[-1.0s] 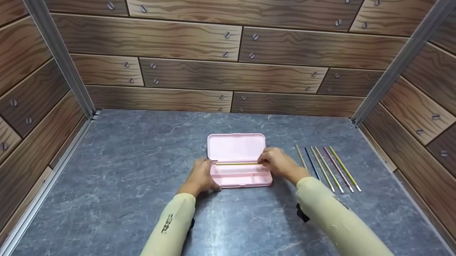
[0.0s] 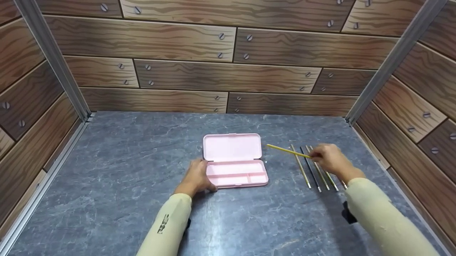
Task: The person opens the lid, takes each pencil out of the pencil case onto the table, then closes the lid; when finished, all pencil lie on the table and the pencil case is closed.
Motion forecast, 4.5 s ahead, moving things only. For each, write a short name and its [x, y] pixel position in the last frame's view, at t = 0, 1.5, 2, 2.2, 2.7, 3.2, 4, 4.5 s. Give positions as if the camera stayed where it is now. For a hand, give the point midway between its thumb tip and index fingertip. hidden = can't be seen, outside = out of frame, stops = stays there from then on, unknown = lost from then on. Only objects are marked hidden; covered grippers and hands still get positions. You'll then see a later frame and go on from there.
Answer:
yellow pencil: [291, 151] [345, 157] [348, 163] [346, 163] stops
right hand: [315, 161] [364, 175] [363, 181] [361, 180] [359, 181] [358, 181] [325, 157] [279, 154]

